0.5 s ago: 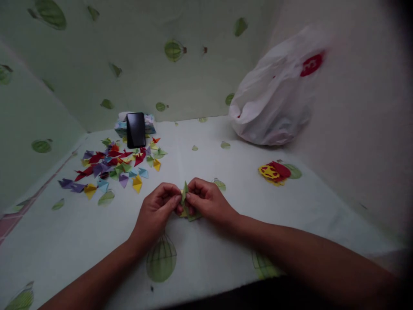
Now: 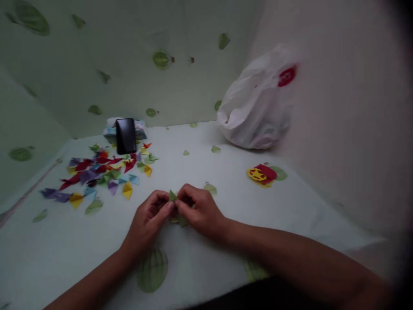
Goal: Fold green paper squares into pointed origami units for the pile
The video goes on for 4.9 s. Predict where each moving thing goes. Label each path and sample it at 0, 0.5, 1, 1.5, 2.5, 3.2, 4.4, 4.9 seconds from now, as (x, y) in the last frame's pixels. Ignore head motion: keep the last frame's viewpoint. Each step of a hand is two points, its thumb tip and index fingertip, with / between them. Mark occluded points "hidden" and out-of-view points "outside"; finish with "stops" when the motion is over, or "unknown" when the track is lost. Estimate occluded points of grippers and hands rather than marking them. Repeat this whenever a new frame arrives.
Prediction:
right hand: (177, 203)/(181, 207) (174, 205)/(180, 207) (174, 205)/(175, 205) (178, 204)/(173, 212) (174, 200)/(174, 200) stops

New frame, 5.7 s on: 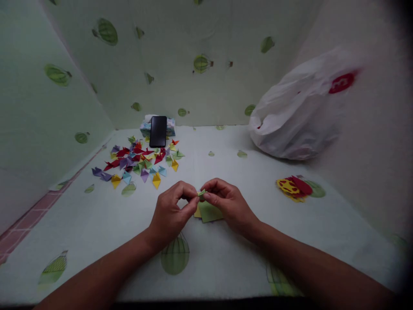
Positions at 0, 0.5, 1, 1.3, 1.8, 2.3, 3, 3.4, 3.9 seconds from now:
left hand: (197, 198)/(196, 202) (199, 195)/(189, 191) (200, 193)/(197, 198) (200, 195)/(198, 198) (202, 196)/(201, 198) (202, 199)/(200, 204) (202, 195)/(198, 205) (203, 193)/(200, 200) (207, 203)/(203, 212)
right hand: (202, 195)/(203, 191) (206, 191)/(209, 195) (203, 192)/(208, 196) (201, 198)/(206, 202) (203, 194)/(207, 202) (201, 196)/(209, 204) (198, 205)/(206, 215) (201, 195)/(207, 206) (202, 194)/(210, 204)

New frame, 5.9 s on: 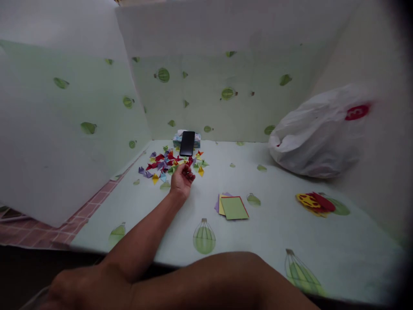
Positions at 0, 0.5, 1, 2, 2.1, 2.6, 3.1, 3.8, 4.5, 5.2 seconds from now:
green folded origami paper: (188, 168) (198, 171) (229, 183) (232, 184) (231, 185) (231, 190) (230, 190) (228, 187) stops
left hand: (186, 161)/(189, 168) (210, 176)/(209, 169) (233, 181)/(225, 185) (233, 183)/(231, 189) (232, 184)/(230, 190) (232, 189)/(228, 195) (230, 190)/(227, 193) (231, 188)/(228, 193) (228, 185)/(228, 194) (229, 184)/(228, 193)

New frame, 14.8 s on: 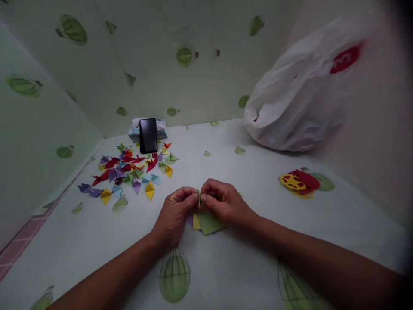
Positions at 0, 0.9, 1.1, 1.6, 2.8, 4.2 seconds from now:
left hand: (200, 195)/(198, 195) (200, 195)/(200, 199) (201, 196)/(201, 204) (204, 197)/(200, 197) (198, 190)/(197, 196) (197, 195)/(196, 195)

